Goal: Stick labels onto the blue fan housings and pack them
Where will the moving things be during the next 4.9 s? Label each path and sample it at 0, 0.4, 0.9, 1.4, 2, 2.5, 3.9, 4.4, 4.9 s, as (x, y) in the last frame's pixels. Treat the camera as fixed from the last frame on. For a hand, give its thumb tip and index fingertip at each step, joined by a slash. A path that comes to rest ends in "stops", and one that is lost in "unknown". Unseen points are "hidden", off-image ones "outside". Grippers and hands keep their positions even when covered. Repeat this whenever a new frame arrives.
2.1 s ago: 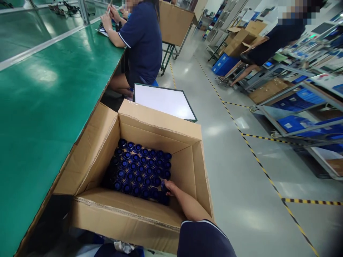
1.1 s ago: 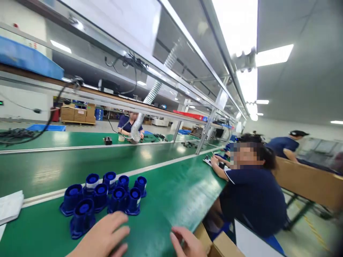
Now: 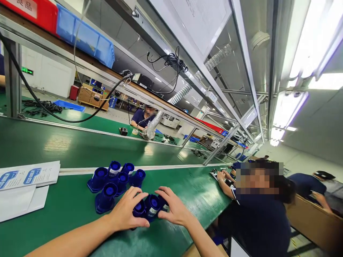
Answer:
blue fan housing: (153, 206) (152, 203) outside hidden hidden hidden hidden hidden hidden
blue fan housing: (162, 203) (161, 206) outside hidden hidden hidden hidden hidden hidden
blue fan housing: (139, 210) (138, 208) (143, 219) (144, 222) (143, 221) (144, 222) (145, 220) stops
left hand: (148, 226)/(148, 195) (141, 218)/(150, 196) (147, 225)/(154, 208) (148, 225)/(156, 212) (145, 227)/(156, 213) (147, 225)/(156, 213) (149, 227)/(157, 213) (150, 228)/(157, 214) (151, 230)/(156, 214)
right hand: (155, 218)/(154, 193) (150, 219)/(152, 194) outside outside outside outside outside unknown

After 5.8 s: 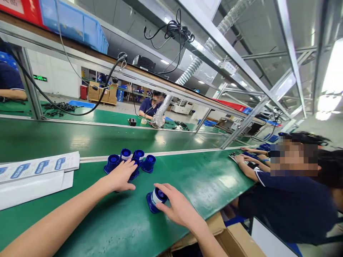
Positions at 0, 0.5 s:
blue fan housing: (157, 199) (158, 189)
blue fan housing: (135, 168) (139, 179)
left hand: (133, 187)/(138, 166) (146, 182)/(144, 169)
right hand: (162, 205)/(155, 186) (162, 191)/(156, 175)

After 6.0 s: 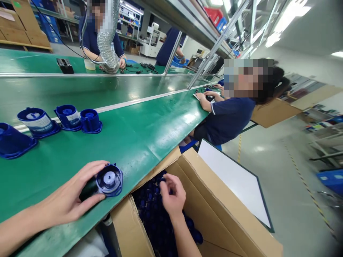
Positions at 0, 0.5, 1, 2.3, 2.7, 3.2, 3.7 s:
blue fan housing: (109, 181) (145, 183) (159, 183) hidden hidden hidden hidden
blue fan housing: (91, 121) (91, 121) (91, 121) (91, 121) (88, 127) (82, 127) (85, 123)
blue fan housing: (69, 118) (69, 118) (69, 118) (69, 118) (69, 118) (68, 123) (75, 129)
blue fan housing: (39, 123) (39, 123) (39, 123) (39, 123) (40, 123) (38, 132) (49, 149)
blue fan housing: (13, 141) (13, 141) (13, 141) (13, 141) (14, 148) (15, 157) (7, 165)
left hand: (98, 190)/(104, 166) (96, 202)/(107, 178) (99, 198)/(110, 179) (50, 144)/(55, 133) (30, 141)/(36, 122) (6, 125)/(27, 120) (11, 140)/(30, 129)
right hand: (159, 183)/(163, 174) (138, 190)/(149, 172) (157, 187)/(160, 178) unknown

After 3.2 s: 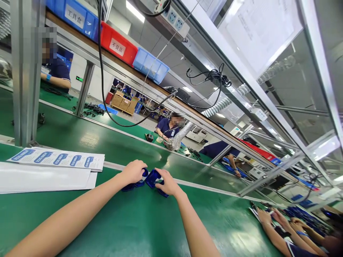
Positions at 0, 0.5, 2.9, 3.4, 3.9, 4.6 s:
blue fan housing: (153, 178) (156, 186) hidden hidden hidden hidden
blue fan housing: (141, 176) (142, 192) (164, 204) stops
blue fan housing: (129, 186) (127, 189) (139, 203) (137, 204) (135, 204) (139, 206)
left hand: (144, 171)/(147, 170) (145, 181)/(148, 177) (151, 182)/(154, 187) unknown
right hand: (158, 184)/(157, 169) (166, 193)/(161, 172) outside outside outside unknown

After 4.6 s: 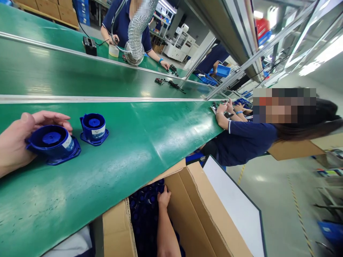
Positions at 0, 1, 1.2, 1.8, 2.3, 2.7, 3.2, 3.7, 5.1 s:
left hand: (33, 107)/(68, 120) (36, 111)/(66, 121) (37, 111)/(66, 121) (35, 111)/(68, 121) (36, 114)/(68, 121) (40, 116)/(68, 121) (43, 117)/(69, 121) (44, 118)/(70, 122) (44, 121)/(73, 127)

